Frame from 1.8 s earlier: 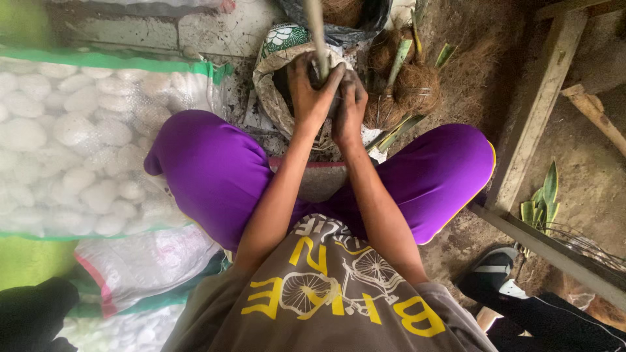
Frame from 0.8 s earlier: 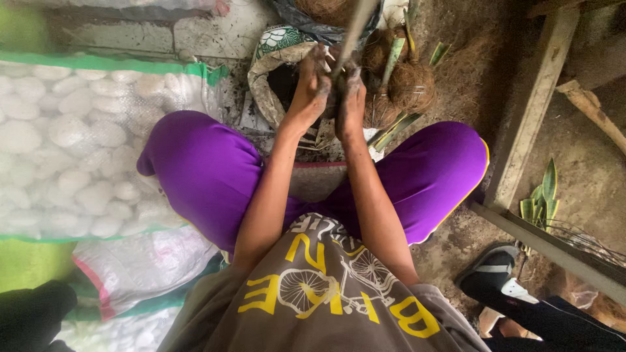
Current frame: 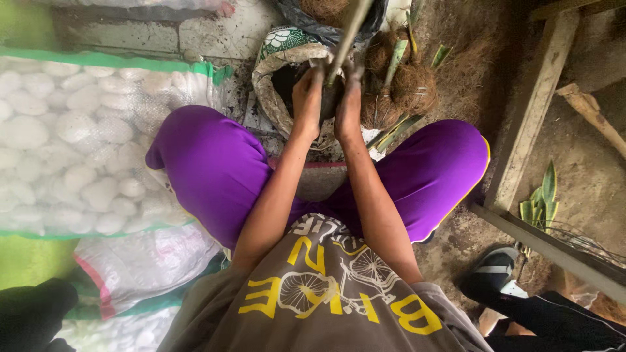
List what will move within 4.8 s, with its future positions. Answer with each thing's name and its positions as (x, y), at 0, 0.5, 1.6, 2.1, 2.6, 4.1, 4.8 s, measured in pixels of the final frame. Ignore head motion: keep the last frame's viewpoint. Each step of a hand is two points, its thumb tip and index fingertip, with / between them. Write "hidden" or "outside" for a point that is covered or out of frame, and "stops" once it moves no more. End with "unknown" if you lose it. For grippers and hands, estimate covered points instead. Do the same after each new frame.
left hand: (321, 62)/(331, 64) (333, 66)/(341, 72) (322, 63)/(331, 62) (332, 60)/(341, 69) (317, 66)/(318, 52) (337, 59)/(336, 50) (331, 53)/(317, 44)
right hand: (356, 70)/(338, 53) (360, 78)/(347, 51) (343, 75)/(340, 54) (354, 63)/(341, 44) (343, 63)/(331, 66) (348, 64)/(351, 46) (344, 64)/(323, 68)

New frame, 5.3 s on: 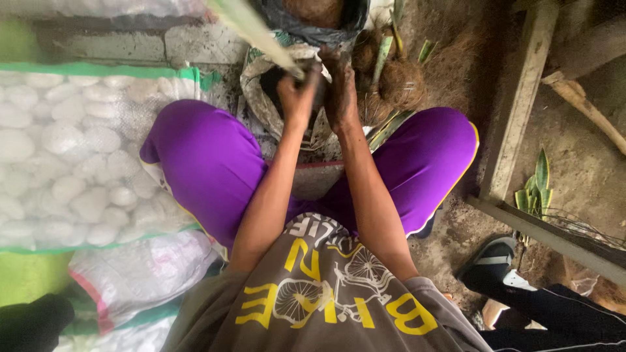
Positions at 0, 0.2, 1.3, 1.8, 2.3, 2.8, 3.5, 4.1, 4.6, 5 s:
snake plant with soil ball: (304, 78) (279, 78) (290, 94) (308, 96) (309, 95) (307, 94) (295, 104) (303, 97) (299, 95) (295, 93)
left hand: (321, 50)/(319, 48) (289, 47)/(283, 42) (306, 68)/(297, 63) (342, 83)/(317, 60) (341, 87)/(320, 59) (338, 80)/(321, 55) (308, 89)/(287, 94) (325, 83)/(305, 82) (315, 75)/(307, 74) (307, 74)/(296, 75)
right hand: (356, 55)/(322, 38) (335, 52)/(335, 46) (303, 63)/(319, 57) (324, 61)/(342, 55) (324, 63)/(341, 55) (316, 63)/(337, 58) (298, 81)/(315, 74) (319, 64)/(334, 57) (308, 75)/(322, 52) (310, 74)/(323, 56)

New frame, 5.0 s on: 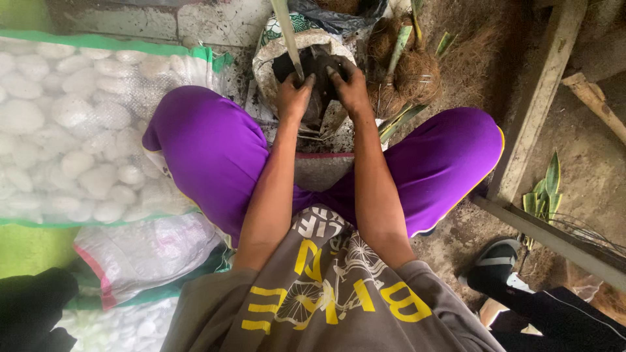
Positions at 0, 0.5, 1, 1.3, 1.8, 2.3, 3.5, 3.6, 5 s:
snake plant with soil ball: (307, 80) (313, 77) (308, 82) (309, 83) (313, 73) (316, 67) (310, 69) (316, 72) (322, 76)
left hand: (320, 61)/(309, 61) (339, 58)/(332, 50) (320, 65)/(309, 63) (327, 62)/(312, 59) (304, 25)/(309, 64) (282, 25)/(277, 13) (311, 53)/(312, 50) (321, 54)/(322, 48) (342, 70)/(334, 60)
right hand: (324, 61)/(338, 43) (326, 55)/(326, 41) (318, 72)/(326, 64) (322, 69)/(333, 54) (335, 54)/(350, 33) (333, 63)/(339, 40) (348, 66)/(346, 30) (352, 55)/(340, 29) (351, 67)/(335, 41)

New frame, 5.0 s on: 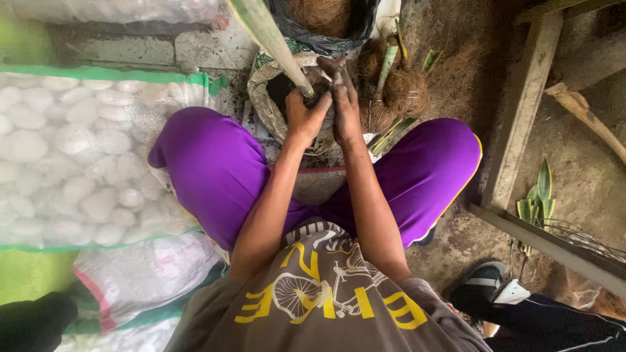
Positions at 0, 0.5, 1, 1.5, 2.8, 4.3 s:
left hand: (334, 88)/(326, 79) (332, 85)/(331, 78) (328, 74)/(309, 43) (338, 79)/(335, 77) (316, 66)/(316, 62) (360, 70)/(340, 39)
right hand: (342, 85)/(327, 61) (344, 83)/(319, 61) (338, 76)/(332, 74) (373, 73)/(375, 58) (344, 81)/(350, 59) (334, 67)/(324, 88)

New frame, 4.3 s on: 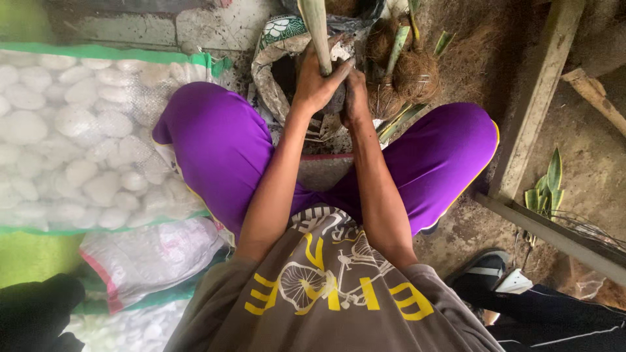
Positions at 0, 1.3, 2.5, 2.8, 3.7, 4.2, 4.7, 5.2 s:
snake plant with soil ball: (330, 80) (329, 78) (326, 72) (334, 74) (323, 69) (339, 72) (346, 83) (346, 88)
left hand: (369, 52)/(349, 18) (332, 55)/(343, 58) (337, 49)/(341, 56) (355, 56)/(346, 66) (337, 37)/(335, 33) (360, 61)/(345, 32) (368, 94)/(359, 65) (367, 80)/(370, 57)
right hand: (341, 49)/(330, 71) (367, 56)/(349, 36) (345, 50)/(361, 34) (358, 61)/(342, 43) (354, 69)/(369, 25) (368, 49)/(343, 39) (367, 59)/(346, 64) (372, 57)/(344, 61)

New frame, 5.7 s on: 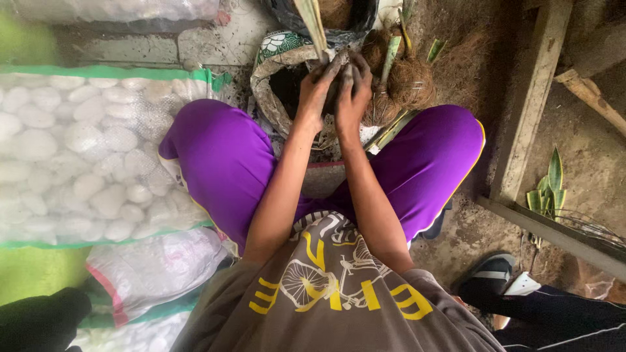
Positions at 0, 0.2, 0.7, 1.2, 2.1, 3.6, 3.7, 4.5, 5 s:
snake plant with soil ball: (330, 76) (323, 77) (332, 88) (323, 81) (326, 79) (325, 91) (326, 80) (322, 87) (329, 88)
left hand: (342, 53)/(342, 55) (343, 57)/(337, 62) (352, 69)/(315, 31) (342, 60)/(340, 55) (345, 45)/(327, 38) (352, 52)/(322, 21) (347, 48)/(322, 41) (344, 64)/(346, 59) (354, 62)/(319, 19)
right hand: (350, 63)/(348, 49) (353, 73)/(359, 39) (347, 63)/(331, 69) (361, 70)/(357, 42) (362, 65)/(339, 59) (345, 59)/(340, 62) (352, 58)/(348, 52) (352, 52)/(341, 48) (352, 51)/(325, 65)

